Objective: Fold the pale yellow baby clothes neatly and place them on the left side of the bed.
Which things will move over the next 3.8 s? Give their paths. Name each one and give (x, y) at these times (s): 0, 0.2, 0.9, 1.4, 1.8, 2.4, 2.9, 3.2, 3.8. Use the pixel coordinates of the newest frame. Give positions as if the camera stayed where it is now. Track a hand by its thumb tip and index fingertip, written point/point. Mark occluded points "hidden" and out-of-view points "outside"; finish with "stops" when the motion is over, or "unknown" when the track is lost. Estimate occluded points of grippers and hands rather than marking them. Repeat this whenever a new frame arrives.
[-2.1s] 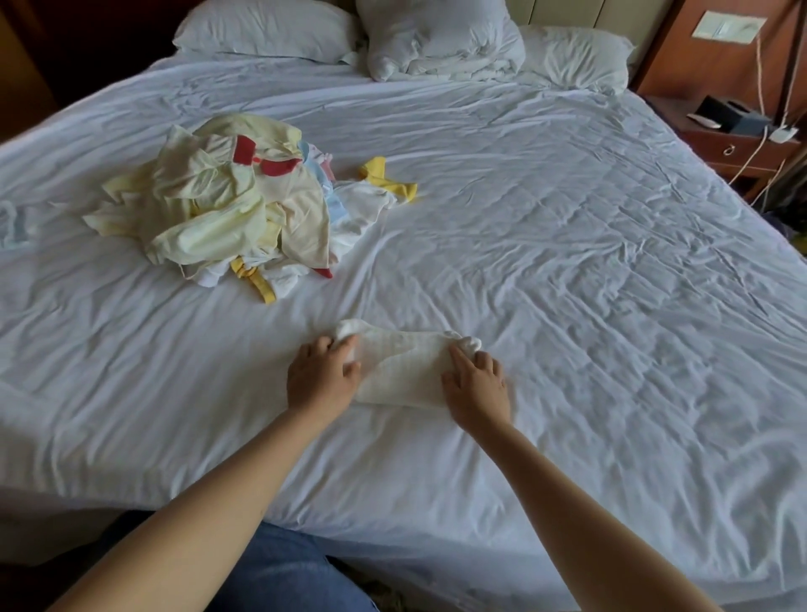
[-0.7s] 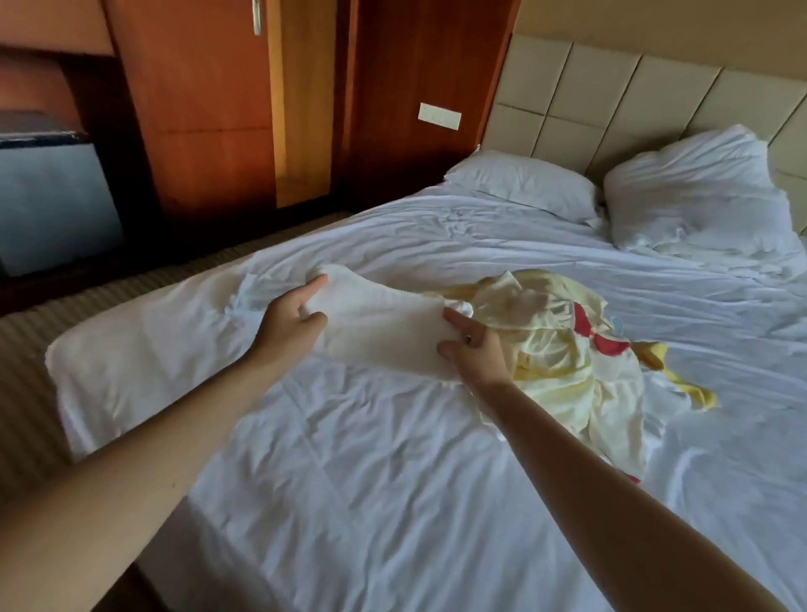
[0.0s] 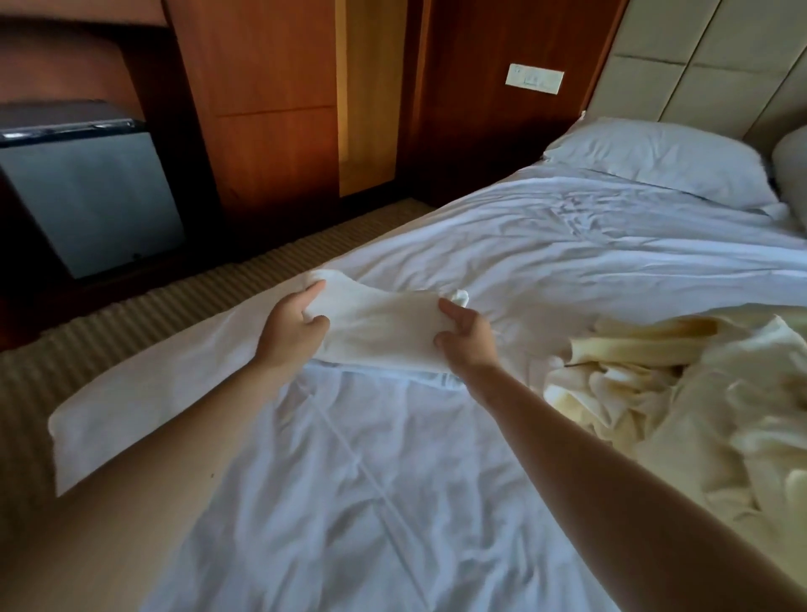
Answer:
pale yellow baby wrap shirt: (750, 442) (750, 442) (750, 442) (750, 442) outside hidden hidden outside outside
left hand: (322, 318)/(320, 280) (334, 327)/(328, 302) (541, 434)/(517, 373) outside outside unknown
right hand: (442, 343)/(437, 303) (447, 350)/(445, 314) (609, 457)/(578, 399) outside outside unknown

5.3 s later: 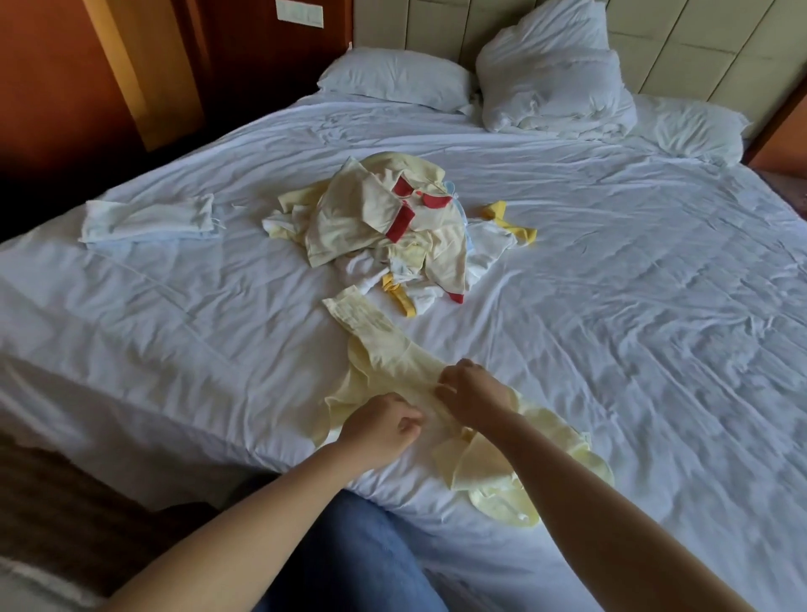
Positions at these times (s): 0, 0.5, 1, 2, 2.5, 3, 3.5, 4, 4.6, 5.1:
pale yellow baby wrap shirt: (435, 423) (438, 422) (403, 391) (528, 262) (449, 361) (422, 409) (420, 412) (422, 412) (438, 388) (501, 393)
left hand: (418, 422)/(426, 413) (448, 390)/(436, 402) (465, 265)/(460, 275) (442, 152)/(476, 150) (371, 347)/(384, 351) (361, 443)/(381, 438) (382, 463)/(381, 448) (380, 457)/(378, 447) (376, 375)/(364, 368) (451, 246)/(452, 242)
right hand: (438, 386)/(438, 380) (455, 372)/(456, 363) (465, 295)/(462, 284) (642, 199)/(629, 202) (515, 372)/(494, 364) (464, 460)/(457, 438) (459, 467)/(455, 461) (469, 455)/(473, 455) (509, 383)/(515, 393) (655, 286)/(647, 296)

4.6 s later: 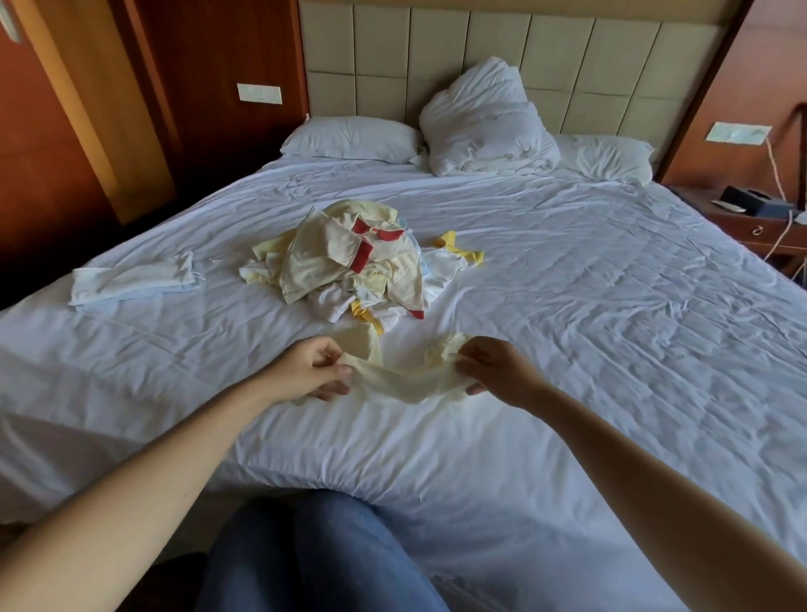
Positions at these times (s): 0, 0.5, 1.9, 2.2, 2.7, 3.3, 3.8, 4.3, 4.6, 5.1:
pale yellow baby wrap shirt: (401, 375) (443, 361) (501, 357) (500, 380) (504, 386) (508, 409) (509, 410) (512, 404) (522, 392) (519, 390)
left hand: (348, 371)/(337, 366) (389, 253)/(389, 249) (448, 389)/(441, 392) (442, 416)/(432, 420) (482, 410)/(468, 414) (532, 373)/(530, 367) (533, 374)/(523, 364) (541, 369)/(532, 334) (560, 347)/(550, 332) (547, 350)/(534, 355)
right hand: (458, 363)/(463, 369) (536, 263)/(533, 271) (540, 412)/(536, 412) (542, 438)/(536, 438) (544, 429)/(547, 436) (532, 348)/(514, 342) (541, 352)/(535, 314) (553, 346)/(551, 341) (566, 327)/(575, 318) (584, 302)/(577, 300)

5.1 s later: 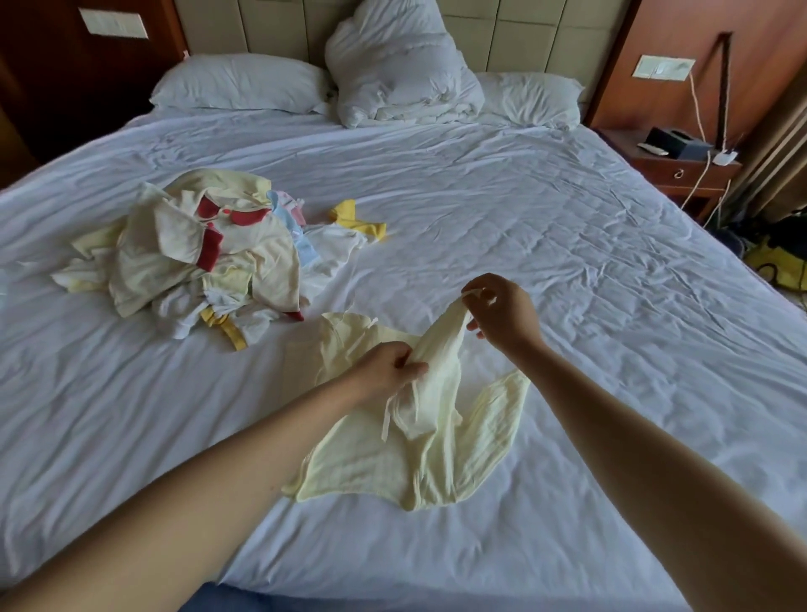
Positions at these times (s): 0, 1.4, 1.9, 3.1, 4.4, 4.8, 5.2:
pale yellow baby wrap shirt: (391, 423) (401, 398) (394, 390) (409, 399) (386, 415) stops
left hand: (427, 364)/(410, 374) (391, 319)/(407, 306) (446, 380)/(450, 377) (445, 463)/(450, 457) (342, 425)/(354, 397) (341, 409)/(339, 397) (316, 380)/(316, 374)
right hand: (471, 298)/(463, 297) (461, 325)/(455, 309) (477, 379)/(482, 376) (488, 425)/(475, 411) (403, 404)/(391, 400) (371, 353)/(351, 347) (355, 354)/(336, 335)

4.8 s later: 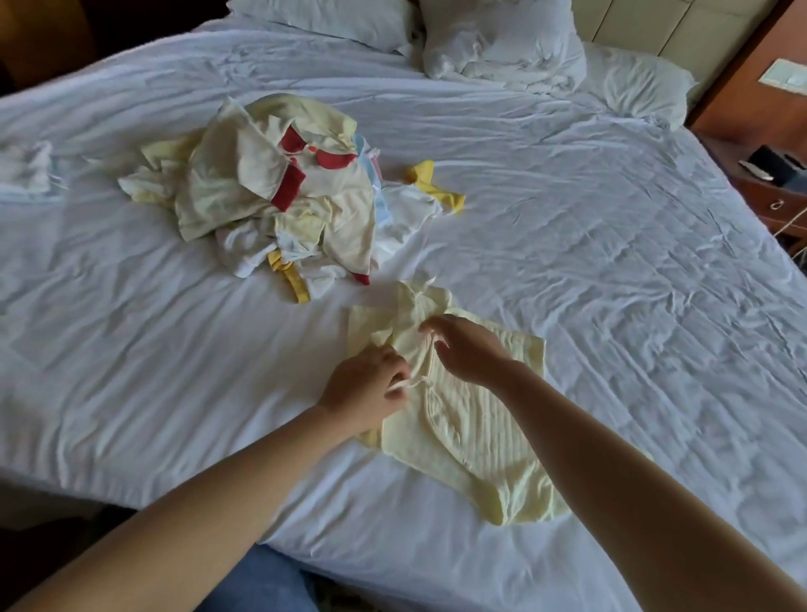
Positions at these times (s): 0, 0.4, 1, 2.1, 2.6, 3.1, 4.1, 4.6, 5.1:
pale yellow baby wrap shirt: (448, 404) (446, 405) (442, 397) (472, 411) (450, 402) (457, 409) (467, 397) (452, 402) (436, 403)
left hand: (403, 391)/(402, 378) (382, 355)/(382, 349) (378, 318)/(372, 320) (477, 395)/(460, 395) (456, 311)/(463, 292) (450, 319)/(462, 300) (460, 444)/(461, 437) (433, 405)/(418, 407) (363, 378)/(356, 368)
right hand: (442, 338)/(420, 326) (421, 334)/(404, 310) (401, 272)/(391, 274) (510, 358)/(504, 357) (475, 316)/(478, 309) (513, 326)/(517, 318) (501, 415)/(492, 414) (479, 418)/(464, 410) (373, 324)/(365, 323)

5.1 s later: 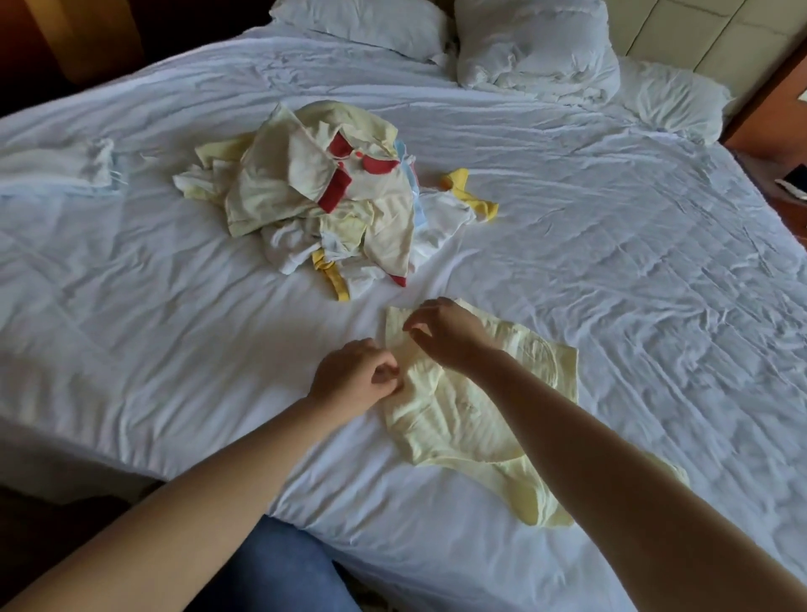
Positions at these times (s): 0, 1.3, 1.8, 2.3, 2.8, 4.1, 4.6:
pale yellow baby wrap shirt: (469, 406) (462, 412) (491, 425) (495, 404) (497, 404) (513, 420) (513, 409)
left hand: (400, 378)/(393, 368) (370, 380)/(361, 367) (436, 425)/(444, 417) (449, 426)/(459, 409) (448, 427)/(452, 381) (583, 510)/(569, 509) (442, 383)/(440, 393)
right hand: (412, 326)/(403, 325) (406, 317)/(390, 321) (518, 404)/(503, 403) (513, 435)/(493, 415) (499, 459)/(493, 417) (680, 469)/(662, 450) (493, 434)/(460, 412)

